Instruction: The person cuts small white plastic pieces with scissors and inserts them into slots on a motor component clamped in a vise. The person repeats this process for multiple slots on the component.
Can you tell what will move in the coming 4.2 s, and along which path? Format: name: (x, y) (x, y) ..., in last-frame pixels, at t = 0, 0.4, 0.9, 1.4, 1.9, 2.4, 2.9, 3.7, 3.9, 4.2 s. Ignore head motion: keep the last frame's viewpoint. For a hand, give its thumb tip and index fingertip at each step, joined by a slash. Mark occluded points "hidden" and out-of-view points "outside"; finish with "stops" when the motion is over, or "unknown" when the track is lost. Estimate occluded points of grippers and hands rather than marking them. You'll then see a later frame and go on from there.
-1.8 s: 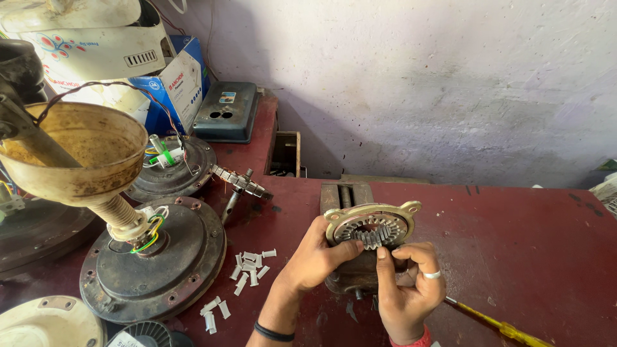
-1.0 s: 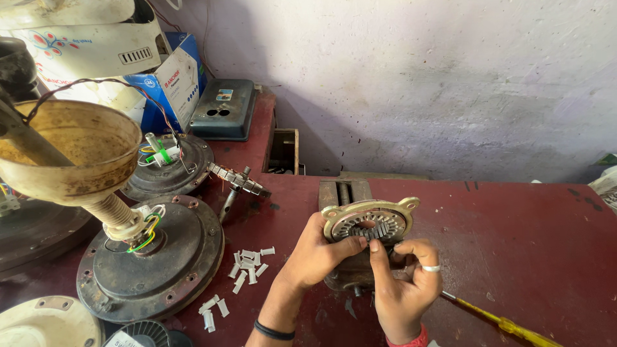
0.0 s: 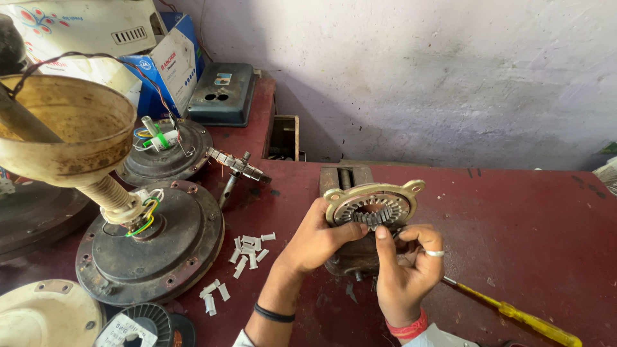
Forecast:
left hand: (362, 230)/(378, 209) (362, 229)/(377, 207) (360, 230)/(377, 210) (352, 226)/(372, 203) (309, 191)/(336, 185) (319, 185)/(337, 190) (318, 185)/(332, 195) (309, 234)/(316, 222) (249, 290)/(245, 258) (255, 308)/(254, 272)
right hand: (381, 233)/(402, 236) (381, 230)/(401, 238) (379, 230)/(400, 238) (380, 232)/(402, 238) (396, 229)/(430, 215) (380, 231)/(390, 215) (386, 222)/(394, 211) (389, 231)/(398, 214) (390, 231)/(393, 218) (400, 243)/(406, 220)

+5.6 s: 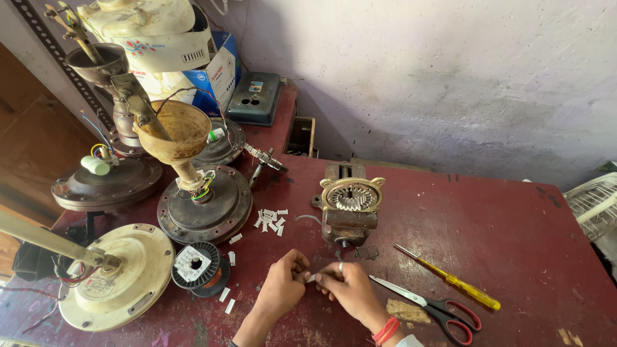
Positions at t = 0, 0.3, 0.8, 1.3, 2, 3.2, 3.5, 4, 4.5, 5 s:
red and black scissors: (434, 307) (434, 307) (434, 307) (437, 302) (391, 282) (397, 285) (396, 283) (395, 287) (399, 290) (404, 292)
small white plastic piece: (311, 278) (310, 278) (311, 274) (314, 272) (315, 271) (320, 272) stops
left hand: (306, 274)/(306, 268) (302, 278)/(304, 271) (309, 278)/(297, 264) (309, 275)/(306, 266) (303, 275)/(317, 266) (326, 270)/(302, 250) (323, 263)/(310, 250) (326, 262)/(312, 249) (320, 254)/(315, 249) (324, 262)/(313, 251)
right hand: (317, 279)/(316, 281) (317, 275)/(324, 275) (324, 274)/(329, 272) (389, 290)/(391, 283) (343, 279)/(339, 273) (336, 279)/(342, 276) (335, 275)/(335, 268) (337, 277)/(336, 273) (342, 282)/(340, 280) (345, 281)/(335, 267)

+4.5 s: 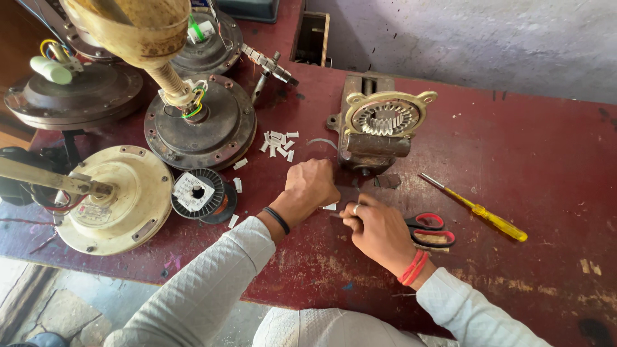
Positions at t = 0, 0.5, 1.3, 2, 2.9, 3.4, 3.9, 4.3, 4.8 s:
left hand: (328, 189)/(323, 184) (332, 198)/(321, 186) (331, 199)/(325, 188) (330, 199)/(320, 187) (332, 201)/(324, 192) (327, 211)/(311, 204) (330, 206)/(316, 189) (338, 194)/(319, 175) (325, 208)/(321, 196)
right hand: (352, 217)/(349, 216) (355, 217)/(344, 203) (353, 233)/(339, 209) (354, 221)/(341, 207) (350, 230)/(341, 216) (352, 212)/(357, 207) (344, 209)/(352, 209) (344, 202)/(354, 201) (345, 201)/(352, 200)

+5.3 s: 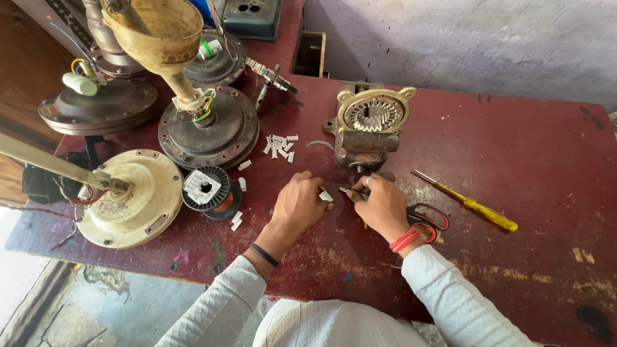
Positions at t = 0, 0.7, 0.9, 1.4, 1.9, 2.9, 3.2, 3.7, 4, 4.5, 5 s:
red and black scissors: (407, 212) (405, 209) (396, 203) (392, 201) (386, 192) (387, 196) (386, 195) (389, 214) (398, 210) (393, 215) (392, 214)
left hand: (327, 206)/(323, 190) (313, 195)/(322, 189) (314, 195)/(321, 189) (325, 193)/(311, 186) (319, 184)/(312, 177) (323, 183)/(314, 177) (321, 183)/(314, 178) (323, 186)/(314, 184) (315, 198)/(310, 192) (320, 202)/(313, 196) (322, 195)/(311, 179)
right hand: (349, 192)/(357, 196) (351, 196)/(350, 193) (345, 202)/(342, 197) (346, 204)/(338, 196) (345, 201)/(337, 194) (349, 201)/(339, 195) (347, 200)/(339, 196) (344, 209)/(341, 203) (348, 200)/(347, 198) (340, 204)/(341, 201) (339, 202)/(340, 199)

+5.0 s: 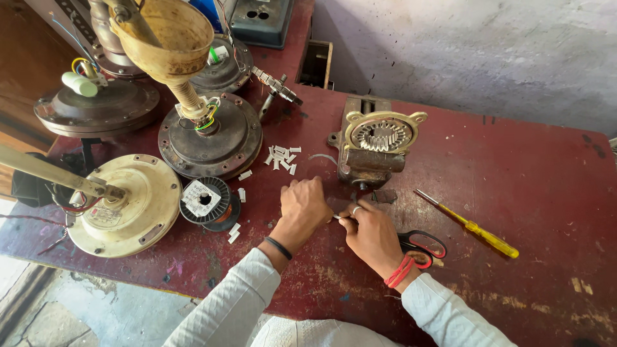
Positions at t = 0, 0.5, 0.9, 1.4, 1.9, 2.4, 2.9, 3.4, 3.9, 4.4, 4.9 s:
red and black scissors: (400, 240) (401, 231) (397, 227) (391, 248) (397, 258) (423, 260) (479, 260) (446, 253) stops
small white plastic piece: (335, 217) (332, 212) hidden hidden hidden (331, 212) (331, 216) (341, 225) (339, 211) (343, 212) (344, 205)
left hand: (326, 211)/(316, 194) (337, 213)/(314, 178) (341, 218)/(309, 168) (340, 215)/(310, 162) (338, 215)/(308, 162) (331, 218)/(312, 164) (328, 221)/(330, 214) (337, 222)/(336, 215) (334, 216)/(340, 204) (332, 212)/(344, 205) (343, 200)/(342, 211)
right hand: (344, 221)/(345, 218) (342, 220)/(347, 218) (341, 220)/(348, 217) (338, 214)/(347, 211) (338, 218)/(346, 216) (353, 227)/(359, 225) (395, 230)/(400, 222) (343, 233)/(344, 209) (341, 219)/(342, 202) (350, 216)/(347, 209) (348, 215)/(350, 199)

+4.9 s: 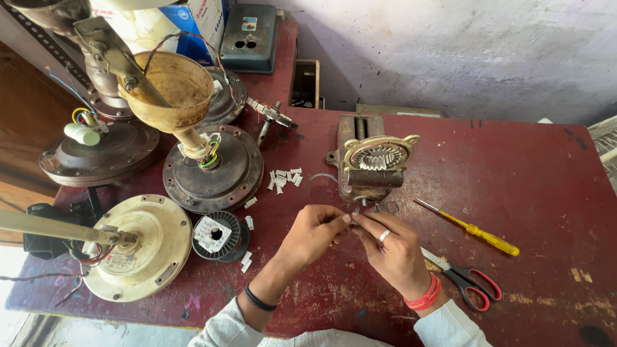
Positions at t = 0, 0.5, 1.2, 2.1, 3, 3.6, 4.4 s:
small white plastic piece: (351, 220) (397, 170) (390, 166) stops
left hand: (349, 216)/(349, 225) (371, 176)/(351, 136) (378, 168)/(367, 149) (374, 162)/(365, 149) (372, 164)/(366, 148) (372, 167)/(364, 149) (373, 169)/(364, 147)
right hand: (356, 230)/(356, 214) (398, 179)/(403, 173) (391, 171)/(395, 163) (386, 174)/(388, 165) (393, 176)/(388, 161) (390, 167)/(400, 161) (387, 171)/(392, 161)

